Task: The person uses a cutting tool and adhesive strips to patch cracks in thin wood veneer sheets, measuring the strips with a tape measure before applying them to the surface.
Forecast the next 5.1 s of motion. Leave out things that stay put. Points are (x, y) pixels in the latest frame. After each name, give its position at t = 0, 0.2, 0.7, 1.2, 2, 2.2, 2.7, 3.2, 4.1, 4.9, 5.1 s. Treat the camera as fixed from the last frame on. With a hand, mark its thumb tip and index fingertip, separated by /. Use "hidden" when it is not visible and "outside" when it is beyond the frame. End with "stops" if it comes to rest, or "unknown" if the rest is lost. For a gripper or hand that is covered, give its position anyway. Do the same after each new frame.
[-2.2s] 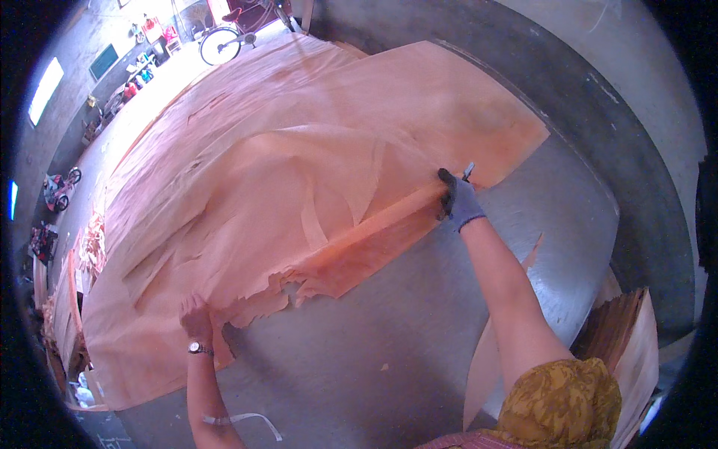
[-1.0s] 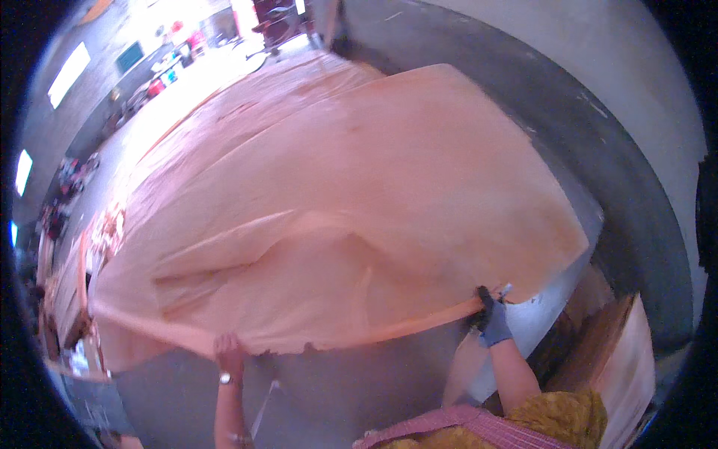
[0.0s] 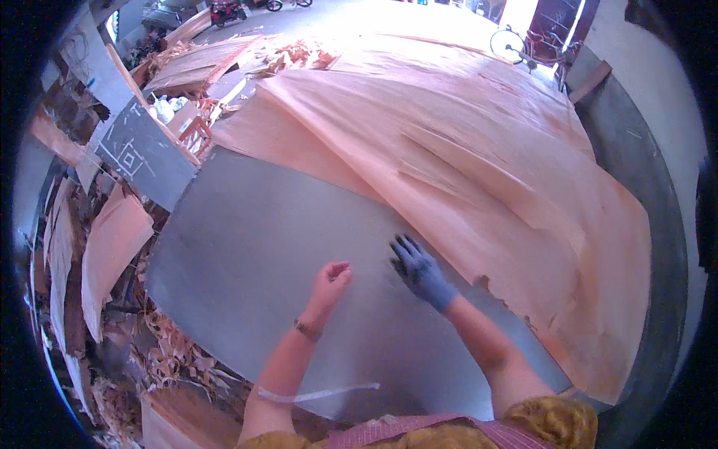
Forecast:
large wood veneer sheet: (477, 196) (451, 165) (422, 164) (395, 159) (381, 149) (386, 157) (389, 201) (467, 305) (489, 306) (579, 318) (579, 318)
utility knife: (398, 265) (360, 208) (351, 223) (335, 247) (337, 251) (339, 264) (346, 331) (343, 395) hidden outside outside
left hand: (348, 272)/(347, 265) (307, 272)/(307, 266) (311, 212)/(303, 203) (283, 189)/(288, 196) (262, 189)/(261, 194) (262, 199)/(260, 204) (247, 274)/(248, 274) (219, 327)/(229, 328) (221, 304)/(223, 306) (424, 401)/(414, 390) (513, 413)/(522, 402)
right hand: (393, 264)/(397, 243) (360, 206)/(365, 191) (353, 223)/(356, 204) (339, 250)/(340, 232) (331, 248)/(329, 240) (333, 262)/(331, 252) (329, 336)/(327, 326) (325, 406)/(330, 396) (339, 419)/(337, 406) outside (549, 431)/(562, 422)

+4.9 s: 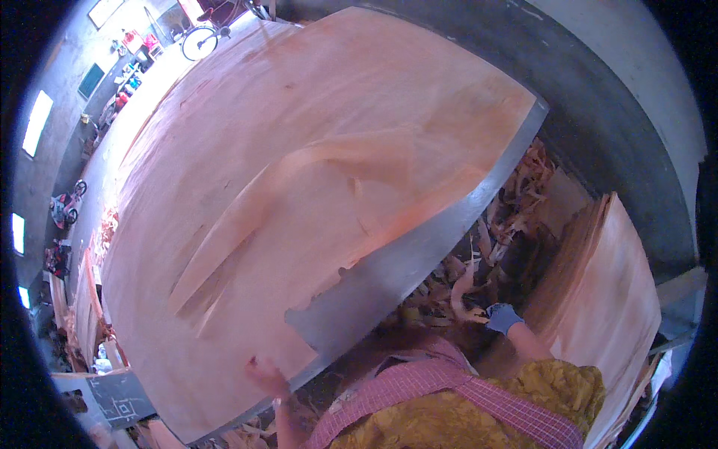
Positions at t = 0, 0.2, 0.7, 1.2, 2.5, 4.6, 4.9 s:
utility knife: (482, 315) (475, 292) (442, 206) (471, 194) (507, 129) (395, 228) (428, 141)
left hand: (266, 359)/(252, 359) (343, 300)/(334, 286) (378, 248)/(378, 229) (382, 156)/(380, 152) (483, 193)/(463, 185) (266, 317)/(268, 312) (267, 304)/(271, 299)
right hand: (482, 317)/(486, 302) (453, 250)/(451, 231) (445, 209)/(438, 195) (472, 204)/(460, 191) (508, 132)/(510, 136) (395, 243)/(389, 238) (408, 137)/(409, 137)

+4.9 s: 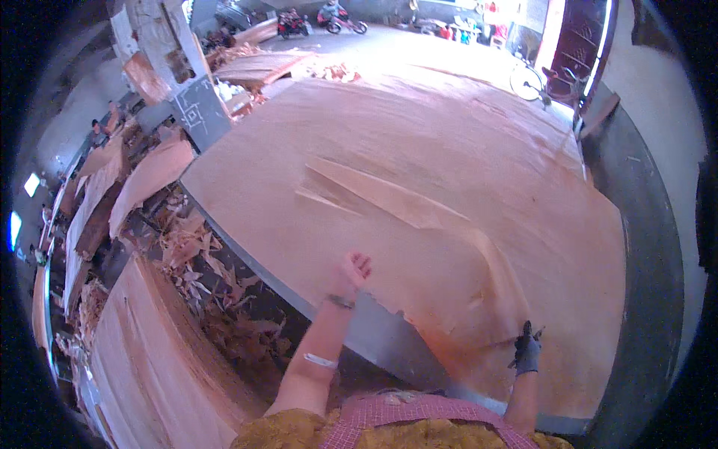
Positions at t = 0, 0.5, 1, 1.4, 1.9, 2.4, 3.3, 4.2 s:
long narrow veneer piece: (443, 222) (467, 230) (446, 296) (444, 284) (439, 312) (443, 325) (419, 297) (422, 329)
utility knife: (528, 343) (585, 334) (580, 390) (587, 360) (599, 362) (603, 356) (604, 340) (585, 400)
left hand: (353, 252)/(358, 255) (396, 259)/(402, 270) (399, 248)/(402, 254) (382, 243)/(377, 245) (392, 285)/(381, 268) (391, 286)/(404, 262) (370, 300)/(368, 300) (355, 331)/(357, 327)
right hand: (528, 325)/(528, 326) (585, 315)/(596, 304) (577, 381)/(577, 379) (584, 349)/(584, 351) (596, 351)/(594, 353) (603, 343)/(602, 349) (609, 326)/(610, 319) (581, 394)/(579, 388)

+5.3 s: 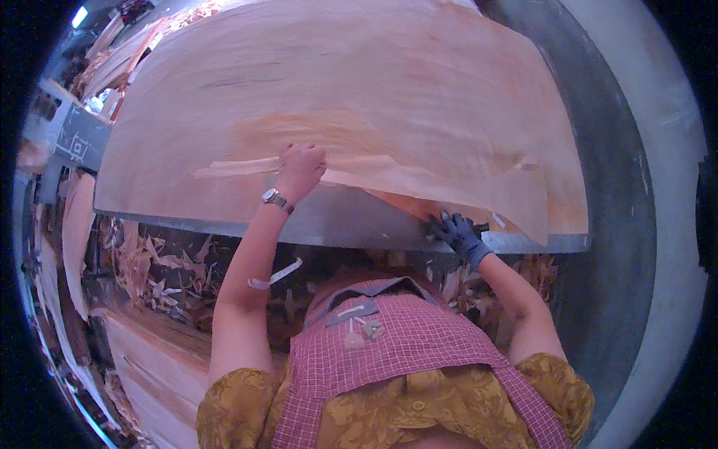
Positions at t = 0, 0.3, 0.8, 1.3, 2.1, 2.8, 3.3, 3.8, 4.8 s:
long narrow veneer piece: (376, 163) (370, 161) (362, 169) (362, 170) (364, 188) (355, 190) (332, 187) (319, 185) (324, 163)
utility knife: (462, 229) (454, 221) (445, 226) (476, 218) (484, 231) (476, 212) (278, 212) (245, 215) (428, 234)
left hand: (322, 166)/(318, 162) (320, 157)/(315, 154) (314, 170)/(316, 171) (308, 198)/(310, 194) (310, 234)/(311, 233) (320, 244)/(315, 230) (261, 241)/(244, 225) (233, 225)/(230, 202) (267, 229)/(257, 200)
right hand: (445, 234)/(429, 222) (448, 221)/(445, 206) (438, 226)/(436, 209) (469, 213)/(468, 207) (481, 233)/(477, 212) (470, 209)/(472, 197) (283, 221)/(282, 213) (253, 222)/(247, 215) (436, 244)/(427, 231)

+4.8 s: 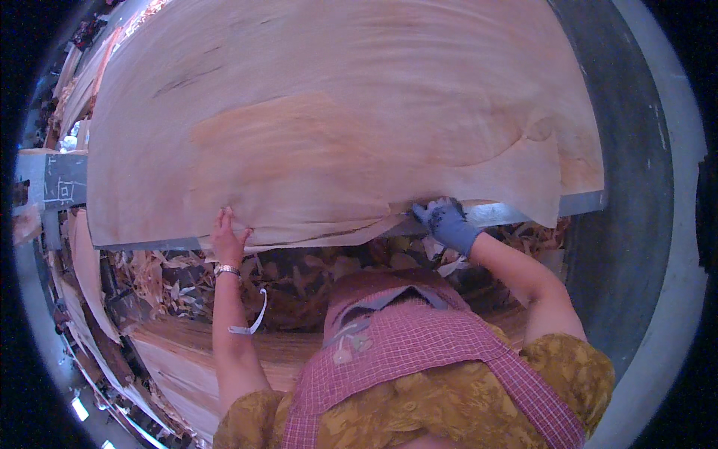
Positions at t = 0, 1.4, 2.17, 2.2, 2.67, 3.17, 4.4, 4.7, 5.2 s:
utility knife: (418, 211) (217, 206) (237, 165) (244, 162) (323, 139) (428, 179) (499, 71) (312, 238) (315, 272)
white adhesive tape strip: (255, 320) (255, 320) (255, 320) (255, 320) (255, 320) (255, 320) (255, 320) (255, 320) (318, 272)
curved veneer offcut: hidden hidden hidden hidden hidden (471, 187) (476, 29) (453, 22) (453, 22)
left hand: (247, 233)/(229, 208) (222, 228)/(198, 231) (230, 217)/(210, 199) (230, 217)/(210, 199) (283, 190)/(266, 166) (314, 188)/(291, 153) (319, 183)/(281, 149) (313, 187)/(272, 147) (316, 188)/(275, 145)
right hand: (429, 222)/(417, 207) (222, 209)/(217, 209) (242, 163)/(240, 162) (247, 157)/(246, 156) (331, 140)/(332, 134) (440, 187)/(435, 174) (493, 68)/(483, 58) (312, 253)/(304, 240) (310, 291)/(300, 277)

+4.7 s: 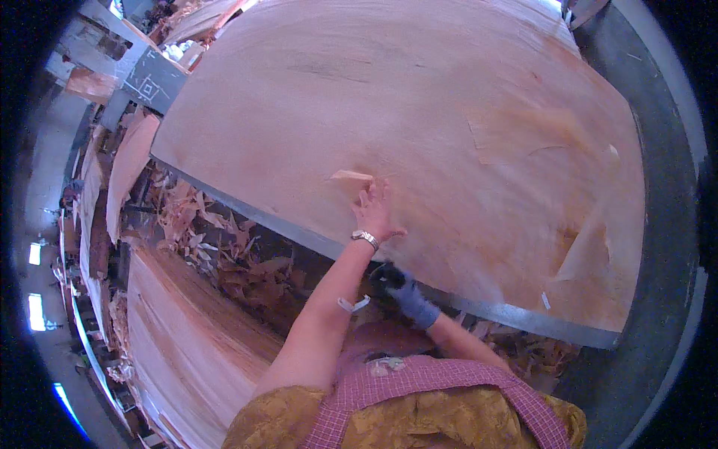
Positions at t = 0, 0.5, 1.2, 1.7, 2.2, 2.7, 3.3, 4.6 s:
utility knife: (384, 276) (371, 305) (404, 316) (474, 284) (445, 281) (427, 281) (353, 237) (383, 194)
white adhesive tape strip: (353, 306) (352, 304) (361, 306) (463, 270) (395, 213) (364, 218) (327, 224) (364, 187)
small veneer scrap: (352, 176) (352, 176) (352, 176) (326, 154) (321, 160) stops
left hand: (402, 233)/(385, 181) (402, 235)/(388, 180) (399, 236)/(385, 180) (360, 168)/(340, 149) (400, 211)/(409, 220) (329, 166)/(356, 176) (301, 211)/(301, 201) (308, 222)/(305, 202)
right hand: (377, 288)/(375, 274) (358, 318)/(354, 302) (397, 325)/(391, 310) (463, 291)/(462, 280) (418, 279)/(409, 247) (400, 280)/(424, 243) (338, 241)/(340, 244) (368, 195)/(367, 199)

